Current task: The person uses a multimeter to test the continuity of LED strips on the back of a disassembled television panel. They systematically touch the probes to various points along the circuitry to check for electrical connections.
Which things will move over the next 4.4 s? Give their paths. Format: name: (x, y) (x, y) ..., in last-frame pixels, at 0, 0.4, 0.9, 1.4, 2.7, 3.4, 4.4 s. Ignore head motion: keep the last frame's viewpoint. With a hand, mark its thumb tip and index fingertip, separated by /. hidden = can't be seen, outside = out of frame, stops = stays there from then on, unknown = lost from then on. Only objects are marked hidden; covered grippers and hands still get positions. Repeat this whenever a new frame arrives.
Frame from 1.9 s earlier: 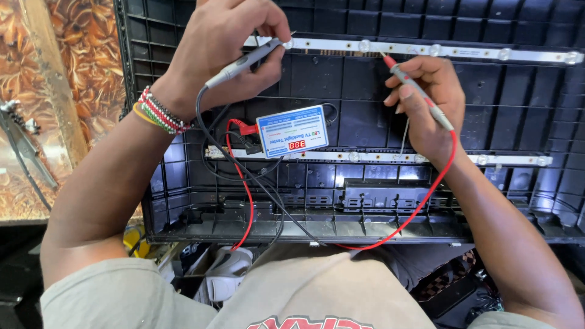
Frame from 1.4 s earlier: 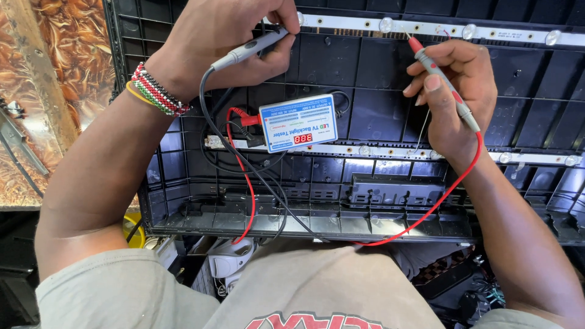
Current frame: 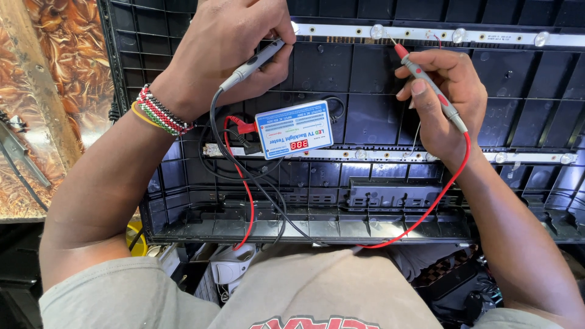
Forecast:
gray test probe with black tip: (254, 64) (254, 63) (263, 68) (349, 63) (348, 71) (347, 68) (342, 68)
gray test probe with red tip: (431, 87) (432, 88) (542, 86) (493, 76) (479, 87) stops
left hand: (274, 37)/(280, 37) (275, 37)/(281, 37) (305, 43)/(305, 47) (384, 51)/(388, 52) (380, 41)/(375, 50) (372, 38)/(374, 49) (371, 35)/(372, 50)
right hand: (418, 80)/(413, 63) (419, 81)/(414, 62) (521, 84)/(536, 44) (469, 72)/(472, 45) (460, 79)/(460, 59) (459, 80)/(456, 63) (458, 80)/(456, 63)

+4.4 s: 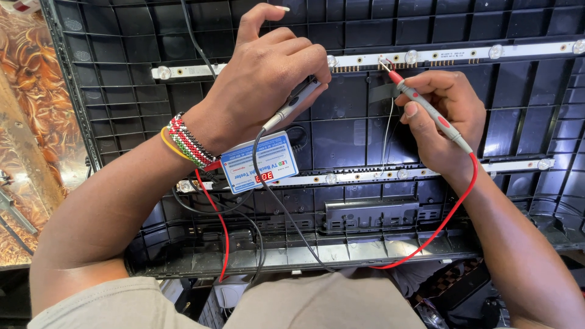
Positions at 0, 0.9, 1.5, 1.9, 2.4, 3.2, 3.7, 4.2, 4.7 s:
gray test probe with red tip: (430, 111) (426, 112) (436, 109) (502, 99) (476, 42) (452, 50) (441, 60) (435, 64) (433, 64)
left hand: (318, 69)/(318, 84) (319, 67)/(317, 82) (320, 68)/(318, 81) (322, 78)/(315, 81) (314, 79)/(311, 86) (308, 75)/(311, 82) (289, 69)/(311, 83) (282, 69)/(311, 82) (284, 71)/(311, 82)
right hand: (409, 104)/(409, 85) (405, 103)/(407, 88) (417, 101)/(417, 83) (477, 86)/(452, 76) (472, 38)/(430, 37) (429, 50)/(409, 47) (413, 58)/(399, 55) (406, 58)/(396, 60) (406, 61)/(397, 67)

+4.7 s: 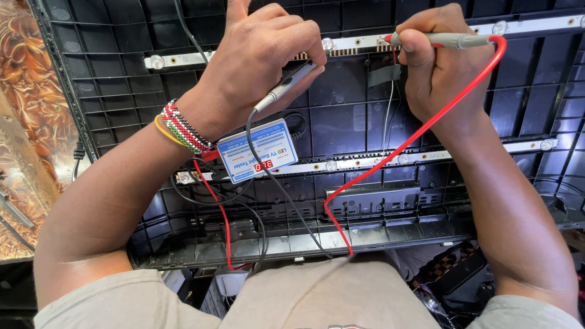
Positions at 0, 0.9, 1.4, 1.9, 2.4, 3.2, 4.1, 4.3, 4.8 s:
gray test probe with red tip: (440, 39) (439, 41) (441, 40) (445, 41) (450, 54) (418, 101) (415, 102) stops
left hand: (283, 53)/(312, 63) (309, 58)/(312, 64) (311, 58)/(312, 65) (313, 59)/(313, 66) (309, 59)/(313, 65) (318, 63)/(313, 69) stops
right hand: (413, 36)/(401, 45) (413, 35)/(402, 49) (414, 35)/(403, 45) (419, 34)/(404, 42) (422, 45)/(410, 41) (395, 78)/(409, 68) (392, 78)/(405, 72) stops

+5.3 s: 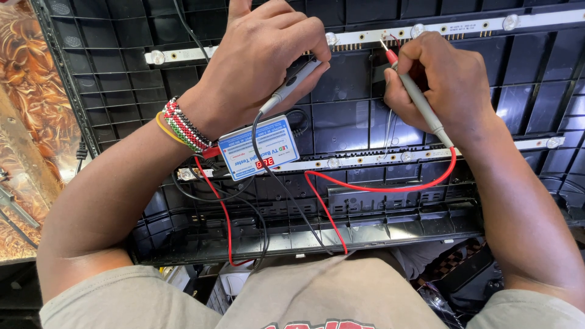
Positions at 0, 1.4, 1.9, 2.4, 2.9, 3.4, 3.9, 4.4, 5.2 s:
gray test probe with black tip: (290, 85) (289, 84) (290, 84) (290, 82) (286, 78) (288, 85) (288, 78) (247, 24) (237, 19)
gray test probe with red tip: (417, 96) (416, 94) (413, 95) (421, 93) (439, 83) (420, 77) (491, 58) (492, 49) (416, 66)
left hand: (326, 58)/(316, 63) (320, 54)/(313, 63) (321, 55)/(312, 62) (317, 53)/(313, 65) (320, 54)/(314, 60) (312, 55)/(310, 63) (321, 56)/(314, 58) (297, 23)/(288, 26) (275, 36)/(268, 36)
right hand: (393, 72)/(407, 67) (393, 71)/(407, 66) (393, 71)/(405, 67) (392, 72)/(409, 63) (404, 78)/(414, 58) (388, 68)/(400, 50) (454, 34)/(474, 25) (446, 44)/(432, 38) (395, 65)/(387, 45)

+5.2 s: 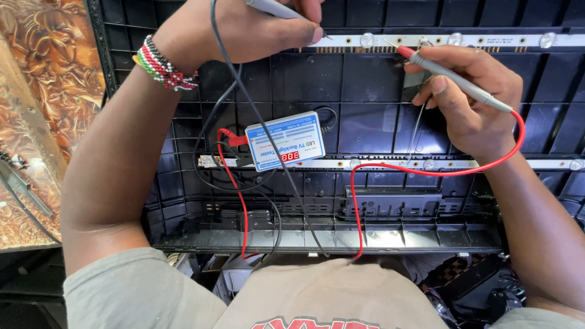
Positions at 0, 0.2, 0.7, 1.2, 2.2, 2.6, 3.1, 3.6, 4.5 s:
gray test probe with black tip: (282, 11) (282, 10) (287, 8) (298, 17) (322, 36) (333, 27) (338, 32) (342, 32) (346, 33)
gray test probe with red tip: (454, 78) (455, 78) (452, 79) (448, 80) (488, 87) (487, 89) (471, 40) (462, 78) (457, 81)
right hand: (435, 74)/(426, 54) (437, 76)/(427, 53) (432, 75)/(423, 56) (428, 74)/(418, 55) (442, 67)/(452, 70) (438, 75)/(432, 60) (417, 32)/(410, 44) (409, 64)/(411, 62) (409, 71)/(410, 69)

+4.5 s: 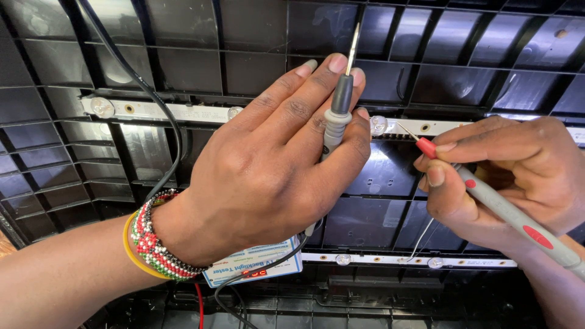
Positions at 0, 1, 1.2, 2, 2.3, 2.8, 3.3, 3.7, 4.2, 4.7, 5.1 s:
gray test probe with black tip: (334, 133) (335, 133) (335, 134) (335, 135) (335, 134) (335, 132) (335, 133) (335, 133) (333, 133) (337, 132) (294, 246)
left hand: (356, 128)/(357, 124) (356, 129)/(357, 123) (358, 129)/(357, 123) (356, 131)/(358, 124) (357, 128)/(358, 123) (359, 129)/(358, 125) (357, 128)/(357, 123) (358, 128)/(357, 124) (356, 124)/(357, 122) (404, 197)/(415, 89) (388, 261)/(351, 188)
right hand: (426, 161)/(429, 155) (426, 163)/(425, 152) (428, 169)/(428, 147) (426, 169)/(424, 148) (427, 161)/(429, 155) (426, 162)/(426, 153) (426, 160)/(426, 150) (427, 161)/(426, 151) (426, 159)/(426, 152) (424, 158)/(420, 150) (420, 152)/(438, 142)

